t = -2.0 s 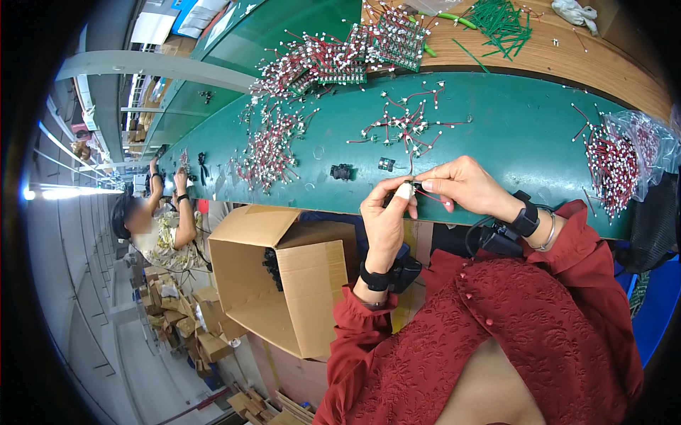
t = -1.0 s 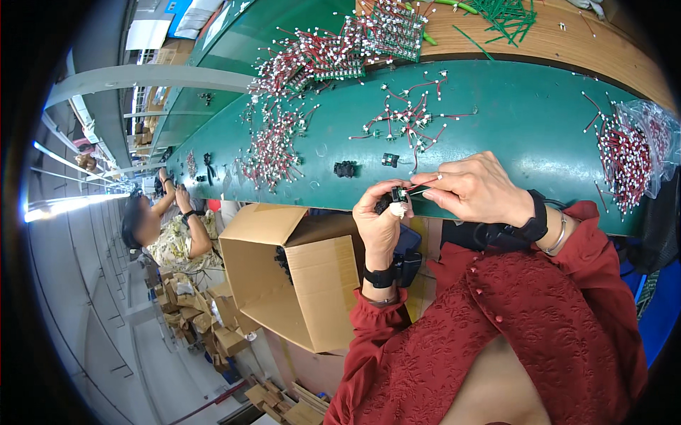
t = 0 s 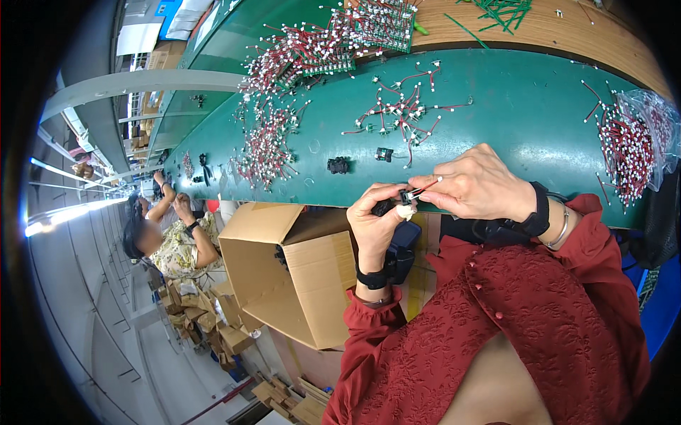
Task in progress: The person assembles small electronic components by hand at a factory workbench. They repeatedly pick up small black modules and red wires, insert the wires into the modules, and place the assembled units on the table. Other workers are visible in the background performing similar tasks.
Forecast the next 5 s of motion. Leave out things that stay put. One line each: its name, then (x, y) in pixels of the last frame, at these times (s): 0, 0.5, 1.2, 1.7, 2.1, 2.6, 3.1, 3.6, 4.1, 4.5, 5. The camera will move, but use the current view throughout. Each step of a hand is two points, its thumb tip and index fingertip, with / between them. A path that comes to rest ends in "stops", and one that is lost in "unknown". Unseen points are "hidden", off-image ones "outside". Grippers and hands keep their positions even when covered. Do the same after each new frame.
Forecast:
metal tweezers: (418, 192) (426, 199) (423, 187) (420, 180) (420, 180) (436, 187) (415, 195) (418, 181) stops
black module with red wire: (408, 197) (412, 203) (409, 191) (407, 180) (409, 184) (412, 196) (408, 197) (382, 185) (406, 189) (407, 186) (403, 183)
left hand: (413, 208)/(400, 189) (415, 213)/(405, 195) (413, 201)/(403, 174) (399, 187)/(395, 166) (411, 192)/(406, 174) (409, 198)/(403, 190) (405, 201)/(399, 192) (385, 191)/(377, 180) (403, 198)/(394, 179) (406, 197)/(394, 177) (399, 196)/(392, 171)
right hand: (431, 197)/(417, 185) (432, 204)/(422, 193) (430, 189)/(429, 183) (432, 185)/(430, 171) (433, 185)/(436, 175) (428, 198)/(433, 195) (425, 199)/(426, 197) (429, 188)/(431, 176) stops

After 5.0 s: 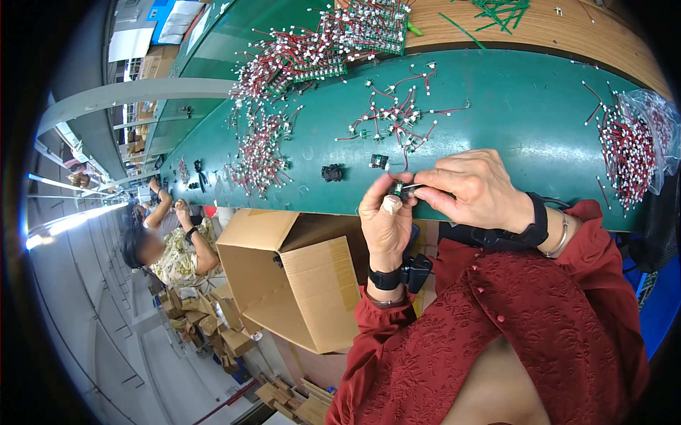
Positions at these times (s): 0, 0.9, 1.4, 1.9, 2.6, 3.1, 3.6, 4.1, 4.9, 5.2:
metal tweezers: (414, 188) (423, 192) (425, 189) (425, 190) (430, 185) (426, 189) (421, 179) (435, 133) (446, 137) (452, 143)
black module with red wire: (399, 191) (399, 194) (403, 194) (416, 194) (412, 190) (416, 192) (385, 181) (363, 159) stops
small black module: (382, 207) (380, 207) (383, 209) (391, 211) (387, 204) (390, 207) hidden hidden (421, 187) (412, 187)
left hand: (395, 204)/(387, 179) (401, 205)/(384, 179) (406, 205)/(391, 183) (416, 201)/(407, 183) (410, 197)/(403, 178) (417, 200)/(408, 181) (382, 191)/(371, 171) (348, 183)/(343, 167) (429, 177)/(423, 161) (424, 177)/(417, 152)
right hand: (426, 193)/(424, 181) (425, 200)/(425, 188) (424, 197)/(428, 188) (433, 194)/(437, 190) (431, 191)/(428, 187) (437, 192)/(436, 187) (429, 180)/(431, 178) (437, 144)/(439, 136) (455, 145)/(458, 135) (458, 152)/(463, 142)

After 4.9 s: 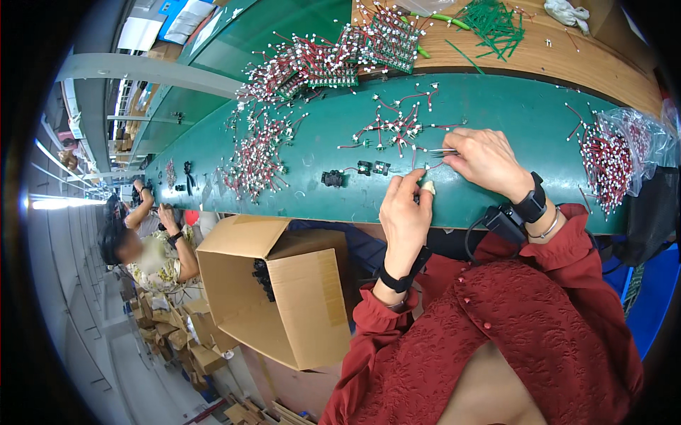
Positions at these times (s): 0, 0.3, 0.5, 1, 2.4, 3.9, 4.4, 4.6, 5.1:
metal tweezers: (443, 152) (448, 157) (449, 160) (460, 158) (455, 165) (454, 172) (445, 184) (445, 186) (454, 149)
small black module: (416, 198) (409, 197) (406, 198) hidden (424, 191) (422, 188) (420, 191) (420, 193) (429, 180)
small circuit board with red wire: (426, 167) (427, 169) (426, 176) (431, 176) (428, 182) (427, 183) (425, 184) (425, 186) (424, 174)
left hand: (425, 189)/(420, 173) (420, 188)/(416, 164) (420, 185)/(418, 166) (417, 178)/(425, 170) (412, 196)/(415, 172) (406, 188)/(411, 169) (407, 194)/(408, 180) (408, 196)/(410, 183) (408, 180)/(414, 171)
right hand: (450, 159)/(454, 150) (454, 165)/(459, 156) (453, 168)/(457, 159) (436, 174)/(431, 164) (434, 178)/(431, 170) (435, 178)/(433, 170) (437, 192)/(435, 180) (440, 195)/(437, 184) (436, 165)/(434, 168)

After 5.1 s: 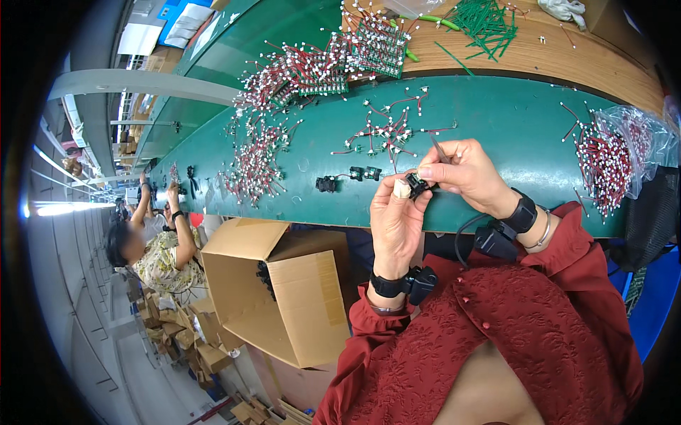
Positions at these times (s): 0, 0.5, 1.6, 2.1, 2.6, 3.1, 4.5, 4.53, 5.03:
metal tweezers: (442, 154) (432, 180) (411, 183) (409, 188) (409, 194) (410, 188) (414, 198) (414, 198) (425, 156)
small black module: (417, 186) (409, 187) (400, 191) (402, 196) (402, 198) (403, 191) (408, 201) (408, 201) (378, 181)
small circuit board with red wire: (413, 180) (407, 180) (401, 188) (402, 193) (401, 196) (402, 189) (408, 199) (408, 199) (379, 181)
left hand: (397, 186)/(403, 177) (397, 188)/(403, 175) (397, 196)/(396, 182) (398, 202)/(396, 186) (394, 199)/(395, 192) (391, 195)/(390, 178) (404, 208)/(401, 187) (404, 207)/(401, 186) (375, 192)/(376, 175)
right hand: (423, 171)/(422, 174) (419, 186)/(419, 179) (424, 186)/(417, 178) (422, 189)/(417, 183) (418, 197)/(410, 189) (423, 193)/(418, 184) (427, 202)/(421, 194) (427, 201)/(421, 192) (426, 164)/(421, 154)

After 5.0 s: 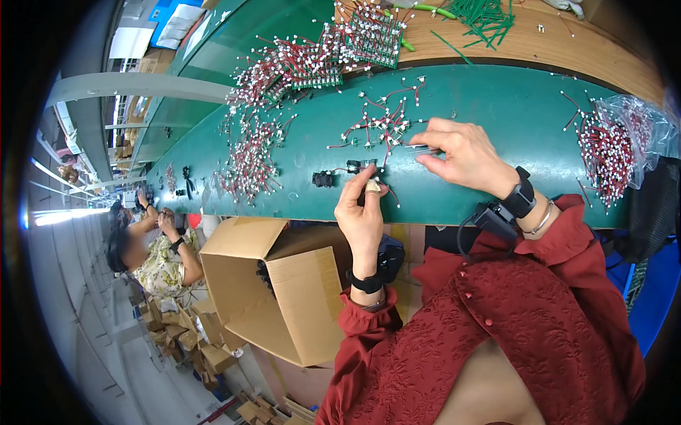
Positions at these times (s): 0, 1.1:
metal tweezers: (424, 148) (445, 149)
small black module: (376, 174) (369, 162)
small circuit board with red wire: (377, 174) (370, 161)
left hand: (373, 186)/(374, 169) (416, 172)/(418, 159)

